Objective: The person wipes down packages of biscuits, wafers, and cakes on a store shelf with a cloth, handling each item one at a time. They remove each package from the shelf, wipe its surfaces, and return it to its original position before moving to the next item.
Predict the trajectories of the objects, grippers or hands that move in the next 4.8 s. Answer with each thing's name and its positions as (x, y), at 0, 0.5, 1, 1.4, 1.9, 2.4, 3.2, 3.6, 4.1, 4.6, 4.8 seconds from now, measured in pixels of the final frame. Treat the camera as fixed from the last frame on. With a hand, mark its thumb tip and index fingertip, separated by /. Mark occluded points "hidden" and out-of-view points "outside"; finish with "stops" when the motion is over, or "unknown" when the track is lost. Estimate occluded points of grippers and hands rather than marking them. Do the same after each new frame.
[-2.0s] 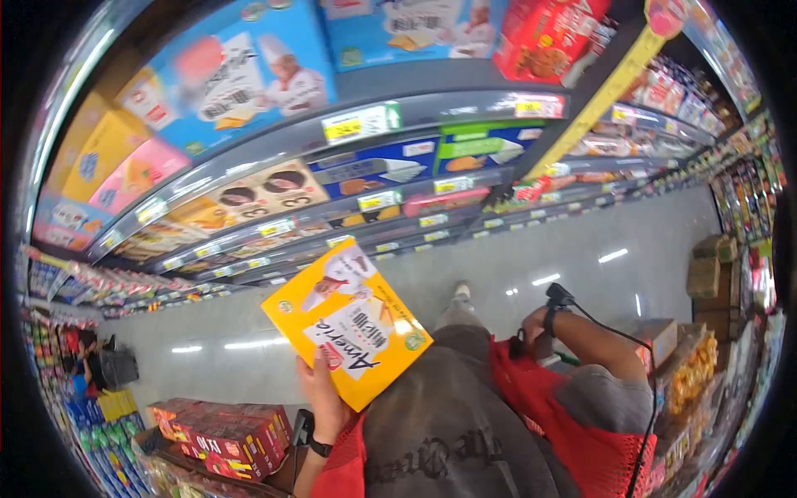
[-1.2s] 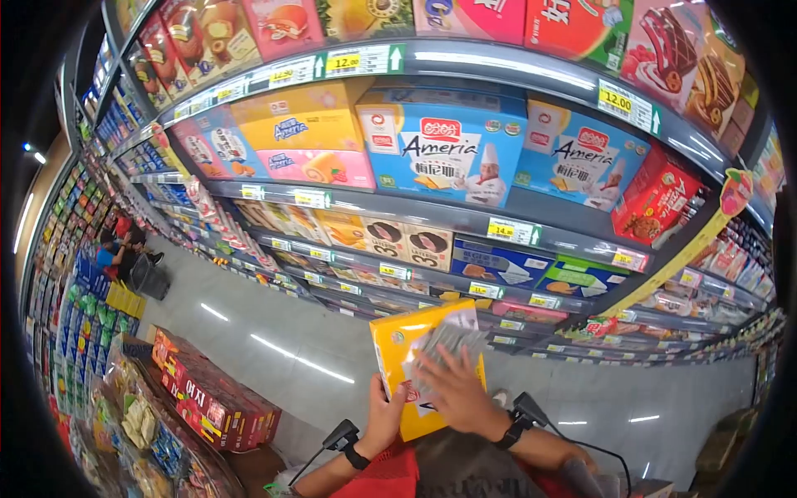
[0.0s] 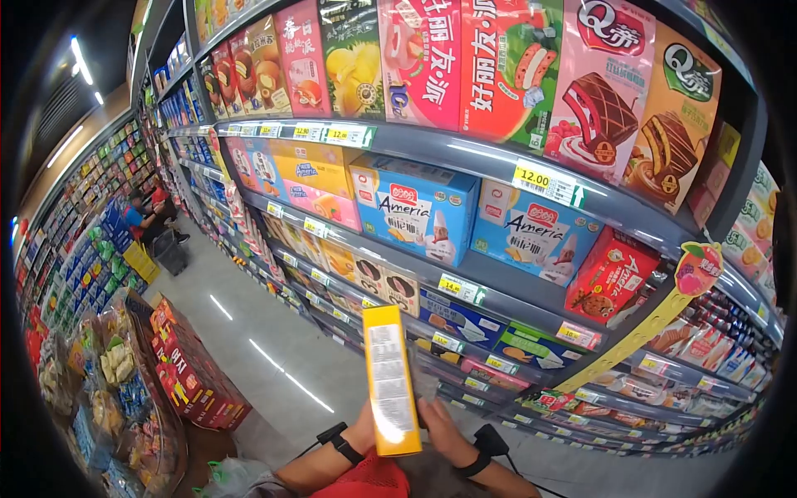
yellow Ameria biscuit box: (391, 380) (363, 343) (379, 367) (385, 383) (407, 393) (451, 377) (548, 257) (543, 258) (543, 260) (545, 253) (542, 253)
grey cleaning cloth: (425, 383) (414, 419) (529, 277) (476, 269) (541, 287) (522, 334) (495, 420) (506, 416) (603, 289) (613, 289) (612, 292)
left hand: (385, 390)/(405, 385) (332, 352)/(362, 342) (352, 372)/(383, 365) (361, 387)/(392, 385) (383, 389)/(381, 375) (414, 386)/(403, 342) (546, 258)/(573, 219) (549, 255)/(567, 220) (549, 255)/(571, 219) (555, 251)/(564, 225) (548, 253)/(561, 217)
right hand: (418, 400)/(409, 387) (429, 397)/(415, 394) (534, 311)/(541, 284) (476, 287)/(478, 275) (536, 300)/(539, 295) (516, 362)/(520, 343) (506, 423)/(507, 409) (521, 417)/(522, 401) (620, 284)/(626, 242) (634, 284)/(633, 244) (633, 292)/(634, 246)

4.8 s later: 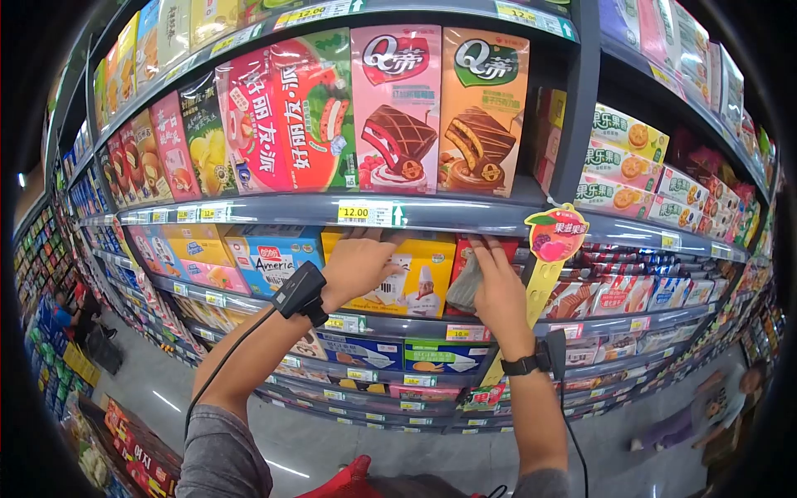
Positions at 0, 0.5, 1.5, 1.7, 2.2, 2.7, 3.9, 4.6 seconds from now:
blue Ameria biscuit box: (274, 260) (274, 260) (274, 260) (274, 260) (274, 260) (274, 260) (253, 290) (339, 409)
grey cleaning cloth: (466, 285) (460, 289) (458, 287) (457, 289) (456, 290) (454, 295) (402, 420) (382, 393)
left hand: (397, 270)/(401, 236) (387, 271)/(379, 226) (385, 270)/(381, 227) (387, 269)/(378, 232) (387, 258)/(381, 231) (366, 261)/(353, 235) (247, 311)/(232, 268) (339, 434)/(310, 411)
right hand: (490, 278)/(475, 239) (483, 282)/(470, 246) (481, 277)/(471, 243) (483, 276)/(472, 243) (482, 275)/(471, 244) (482, 285)/(472, 253) (404, 416)/(402, 407) (383, 417)/(377, 387)

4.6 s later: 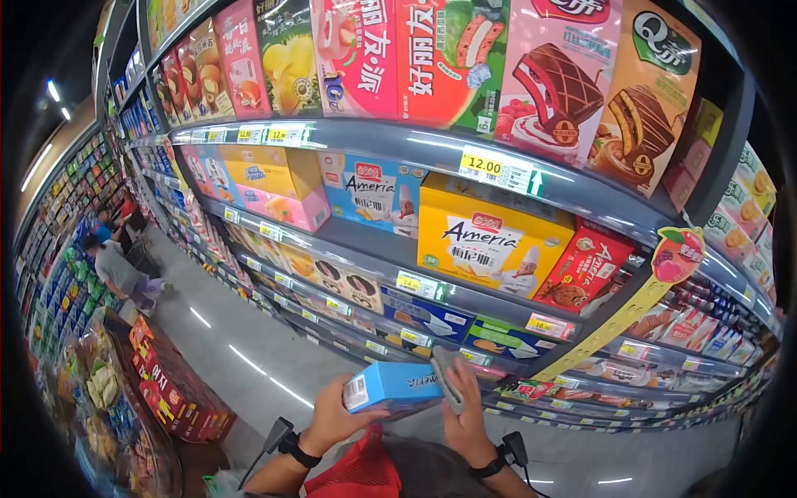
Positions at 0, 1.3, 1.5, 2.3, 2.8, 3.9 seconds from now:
blue Ameria biscuit box: (394, 387) (402, 399) (389, 404) (324, 394) (365, 371) (277, 323)
grey cleaning cloth: (447, 378) (450, 356) (433, 365) (368, 398) (431, 376) (318, 375)
left hand: (386, 414)/(359, 381) (351, 379)/(384, 381) (349, 382)/(384, 380) (313, 368)/(333, 354) (320, 374)/(359, 363) (254, 331)/(270, 331)
right hand: (440, 404)/(444, 371) (450, 362)/(427, 351) (409, 383)/(381, 392) (378, 427)/(367, 409) (413, 409)/(434, 373) (332, 373)/(324, 357)

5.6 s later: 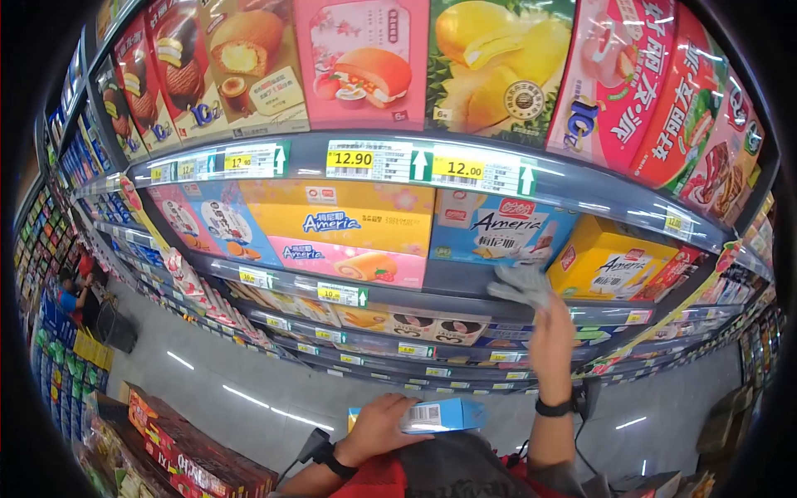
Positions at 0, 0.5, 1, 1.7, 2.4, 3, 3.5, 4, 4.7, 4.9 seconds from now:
blue Ameria biscuit box: (421, 416) (535, 310) (533, 258) (533, 253) (528, 253) (515, 253) (522, 252) (501, 262) stops
grey cleaning cloth: (522, 285) (607, 377) (590, 366) (609, 276) (616, 271) (619, 271) (633, 276) (652, 317) (562, 376) (532, 384)
left hand: (428, 436)/(420, 400) (544, 348)/(588, 276) (554, 295)/(587, 230) (560, 277)/(577, 218) (560, 253)/(569, 221) (556, 255)/(544, 213) (574, 259)/(557, 208) (655, 258)/(637, 229) (642, 282)/(639, 247) (567, 340)/(570, 316)
right hand: (540, 310)/(544, 292) (619, 383)/(622, 368) (607, 376)/(610, 361) (628, 264)/(633, 231) (633, 256)/(633, 231) (636, 256)/(633, 234) (651, 261)/(649, 237) (669, 309)/(675, 289) (573, 353)/(569, 341) (537, 358)/(530, 342)

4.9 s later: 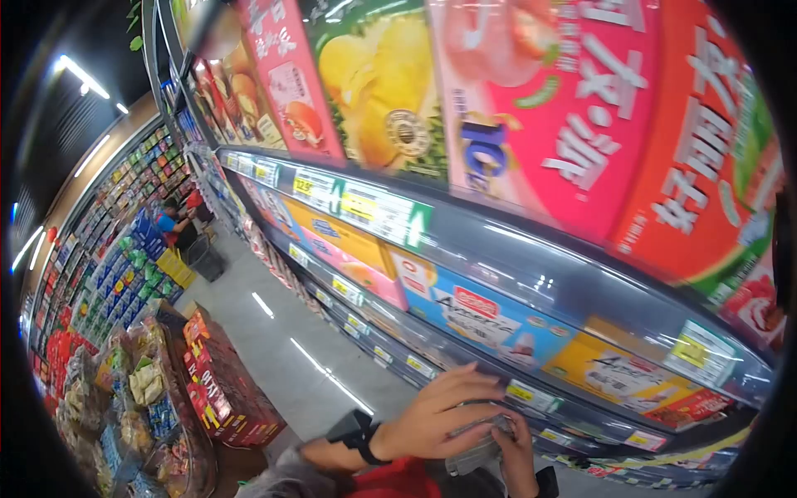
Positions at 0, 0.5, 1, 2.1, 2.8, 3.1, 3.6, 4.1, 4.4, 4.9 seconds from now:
light blue dorayaki cake box: (278, 212) (278, 212) (278, 212) (278, 212) (274, 205) (266, 205) (256, 201) (255, 228) (267, 244) (259, 247)
grey cleaning cloth: (474, 451) (336, 363) (316, 342) (307, 362) (312, 362) (308, 359) (307, 357) (304, 356) (305, 354) (305, 347)
left hand: (487, 428)/(500, 405) (327, 353)/(340, 347) (306, 330)/(311, 317) (264, 207)/(251, 181) (261, 194)/(248, 175) (253, 201)/(235, 179) (242, 217)/(221, 197) (240, 242)/(207, 215) (237, 257)/(236, 210) (226, 265)/(218, 233)
right hand: (494, 429)/(500, 410) (330, 365)/(342, 352) (315, 347)/(332, 337) (305, 361)/(320, 355) (312, 365)/(321, 357) (309, 363)/(317, 354) (305, 361)/(313, 355) (303, 359)/(309, 353) (305, 356)/(311, 350) (304, 351)/(311, 345)

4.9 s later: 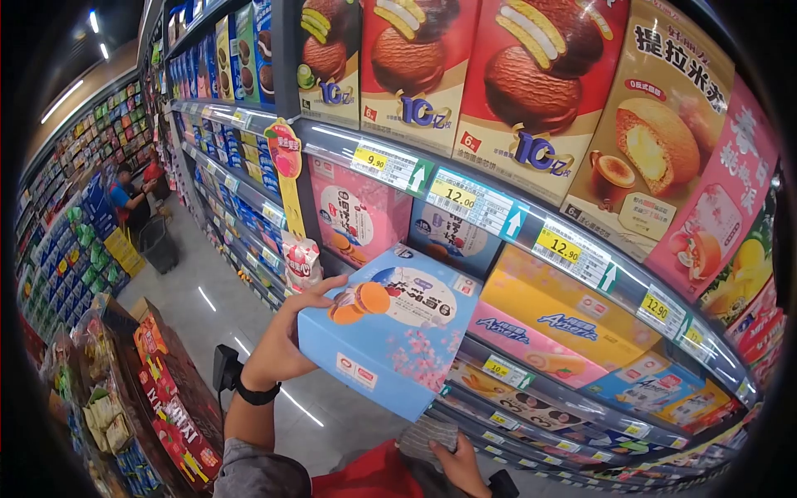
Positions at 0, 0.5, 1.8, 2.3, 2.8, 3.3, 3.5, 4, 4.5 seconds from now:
light blue dorayaki cake box: (392, 324) (374, 393) (442, 492) (369, 450) (269, 379) (251, 361) (272, 377) (259, 368) (273, 365)
grey cleaning cloth: (427, 436) (459, 433) (479, 491) (422, 432) (267, 391) (266, 341) (262, 328) (242, 371) (256, 331)
left hand: (346, 364)/(330, 304) (319, 439)/(291, 399) outside/(429, 489) (367, 476)/(333, 456) (227, 382)/(254, 371) (210, 347)/(241, 344) (232, 349)/(261, 353) (226, 349)/(259, 345) (266, 343)/(290, 337)
right hand: (433, 443)/(433, 431) (451, 431)/(453, 420) outside/(479, 486) (433, 454)/(425, 426) (283, 441)/(253, 421) (273, 362)/(263, 337) (260, 341)/(254, 317) (252, 403)/(231, 380) (259, 355)/(251, 327)

